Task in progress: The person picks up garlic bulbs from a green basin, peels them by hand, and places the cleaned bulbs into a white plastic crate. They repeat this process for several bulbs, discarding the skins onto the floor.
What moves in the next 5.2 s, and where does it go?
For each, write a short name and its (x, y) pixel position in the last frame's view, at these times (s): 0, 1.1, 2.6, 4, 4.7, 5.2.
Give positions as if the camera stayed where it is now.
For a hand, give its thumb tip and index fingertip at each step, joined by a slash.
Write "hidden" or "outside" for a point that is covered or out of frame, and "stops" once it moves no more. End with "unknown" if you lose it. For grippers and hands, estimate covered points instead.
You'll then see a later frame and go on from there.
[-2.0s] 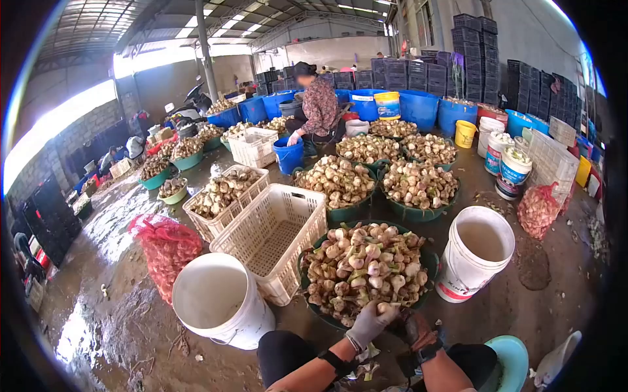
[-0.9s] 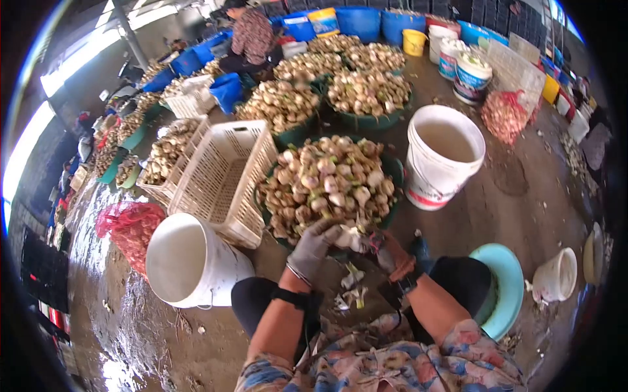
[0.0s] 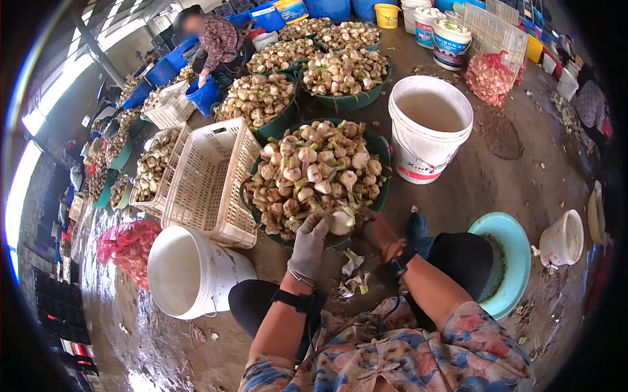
garlic bulb: (341, 221) (322, 222) hidden hidden hidden hidden
garlic bulb: hidden hidden (327, 199) (345, 222) (308, 218) (175, 182)
left hand: (330, 220)/(332, 214) (310, 215)/(322, 205) (334, 212)/(321, 181) (331, 227)/(329, 220) (292, 211)/(307, 205) (232, 175)/(246, 172)
right hand: (355, 222)/(349, 212) (341, 236)/(333, 216) (352, 188)/(345, 188) (350, 226)/(340, 221) (342, 239)/(340, 229) (351, 204)/(356, 199)

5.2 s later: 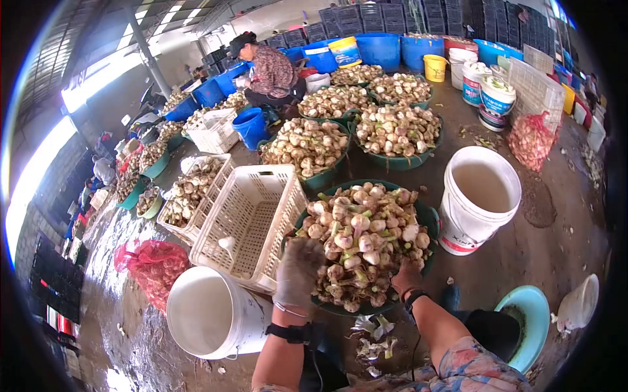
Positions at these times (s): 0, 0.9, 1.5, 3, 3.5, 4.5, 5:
garlic bulb: (227, 243) (251, 237) stops
garlic bulb: hidden (392, 298) (391, 306) (354, 284) (248, 228) hidden hidden
garlic bulb: hidden hidden hidden hidden hidden (390, 294) (391, 307)
left hand: (290, 243)/(304, 242) (399, 313)/(390, 284) (380, 305)/(391, 300) (362, 287)/(360, 275) (261, 246)/(282, 242) (399, 311)/(393, 280) (396, 320)/(391, 293)
right hand: (397, 277)/(402, 272) (407, 290)/(402, 283) (409, 310)/(405, 298) (363, 336)/(351, 326) (402, 293)/(402, 280) (407, 284)/(406, 271) (410, 305)/(403, 300)

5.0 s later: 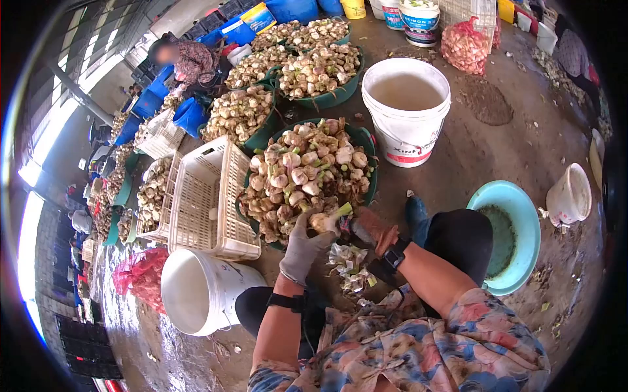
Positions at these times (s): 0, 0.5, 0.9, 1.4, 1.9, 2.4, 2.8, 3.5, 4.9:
garlic bulb: (323, 222) (320, 222) (325, 235) (294, 223) (307, 229) (340, 140) hidden hidden hidden
garlic bulb: hidden hidden hidden hidden hidden hidden hidden (321, 216) (319, 250)
left hand: (332, 234)/(318, 209) (301, 210)/(291, 207) (318, 228)/(317, 218) (279, 218)/(295, 207) (334, 232)/(323, 219) (361, 246)/(367, 246) (390, 307)/(395, 309) (351, 251)/(342, 238) (325, 257)/(323, 244)
right hand: (341, 216)/(334, 214) (333, 225)/(325, 218) (343, 225)/(335, 218) (357, 262)/(349, 251) (332, 226)/(328, 213) (345, 141)/(337, 143) (325, 210)/(321, 200) (330, 196)/(328, 201) (335, 249)/(325, 239)

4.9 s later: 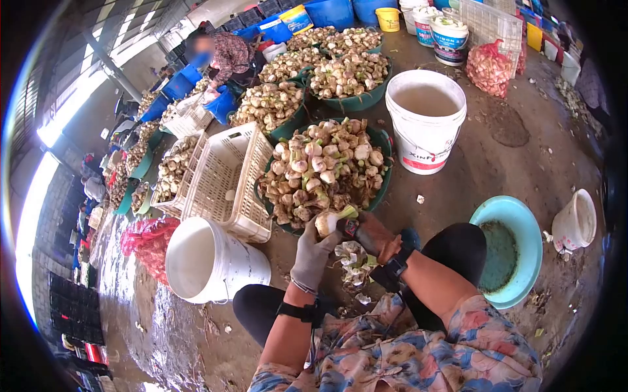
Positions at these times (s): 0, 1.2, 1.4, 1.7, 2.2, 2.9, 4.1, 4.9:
garlic bulb: (328, 222) (295, 221) (308, 217) (352, 128) hidden hidden hidden hidden
garlic bulb: hidden hidden hidden hidden (337, 202) (322, 225) (327, 237) (211, 185)
left hand: (333, 227)/(333, 219) (280, 218)/(291, 210) (288, 211)/(305, 205) (280, 198)/(288, 196) (305, 196)/(305, 189) (331, 236)/(323, 215) (321, 227)/(328, 218) (230, 193)/(248, 189)
right hand: (343, 224)/(335, 214) (344, 257)/(336, 248) (307, 225)/(305, 206) (360, 133)/(343, 138) (348, 203)/(345, 197) (334, 219)/(328, 212) (345, 233)/(340, 229) (340, 215)/(339, 212)

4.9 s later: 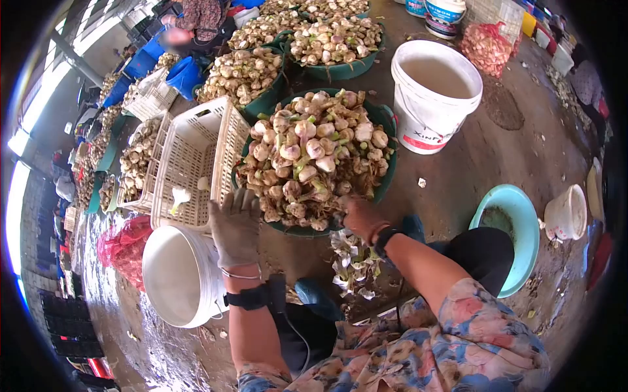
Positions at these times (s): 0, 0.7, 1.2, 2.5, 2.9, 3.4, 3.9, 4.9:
garlic bulb: hidden (333, 221) (323, 219) (183, 185) (203, 197) stops
garlic bulb: hidden hidden hidden hidden (339, 206) (347, 240) (364, 244) (366, 249)
left hand: (206, 204)/(230, 194) (349, 248)/(337, 216) (347, 248)/(355, 241) (173, 209)/(190, 191) (334, 224)/(322, 183) (347, 246)/(336, 220) (365, 247)/(350, 226) (374, 250)/(370, 236)
right hand: (345, 213)/(343, 208) (350, 224)/(344, 219) (365, 234)/(350, 227) (355, 210)/(358, 199) (361, 197)/(357, 200) (354, 228)/(347, 220) (373, 233)/(358, 230) (375, 239)/(362, 231)

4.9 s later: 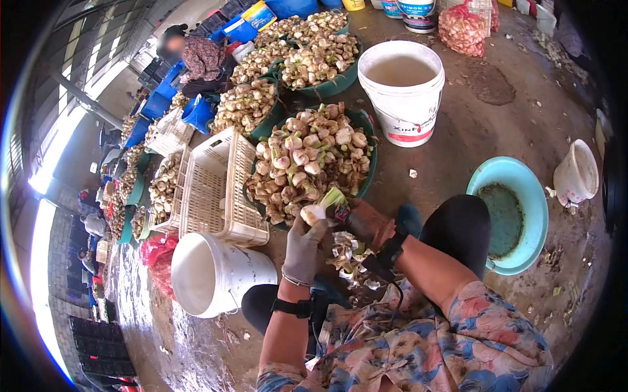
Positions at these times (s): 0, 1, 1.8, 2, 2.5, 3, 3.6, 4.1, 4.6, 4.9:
garlic bulb: (313, 215) (288, 213) (214, 192) (202, 188) hidden hidden hidden hidden hidden hidden
garlic bulb: hidden hidden hidden hidden (318, 203) (315, 218) (323, 219) (328, 234) (299, 216) (271, 212)
left hand: (324, 218)/(328, 211) (267, 207)/(286, 193) (242, 176)/(253, 173) (276, 176)/(282, 175) (327, 216)/(309, 189) (326, 230)/(310, 204) (316, 216)/(305, 209) (323, 226)/(319, 218) (281, 212)/(295, 205) (258, 214)/(274, 203)
right hand: (332, 213)/(324, 209) (353, 265)/(342, 258) (354, 192)/(357, 187) (357, 181)/(361, 180) (329, 194)/(326, 196) (330, 213)/(324, 211) (335, 215)/(329, 211) (336, 226)/(329, 221) (358, 256)/(359, 251) (363, 251)/(364, 246)

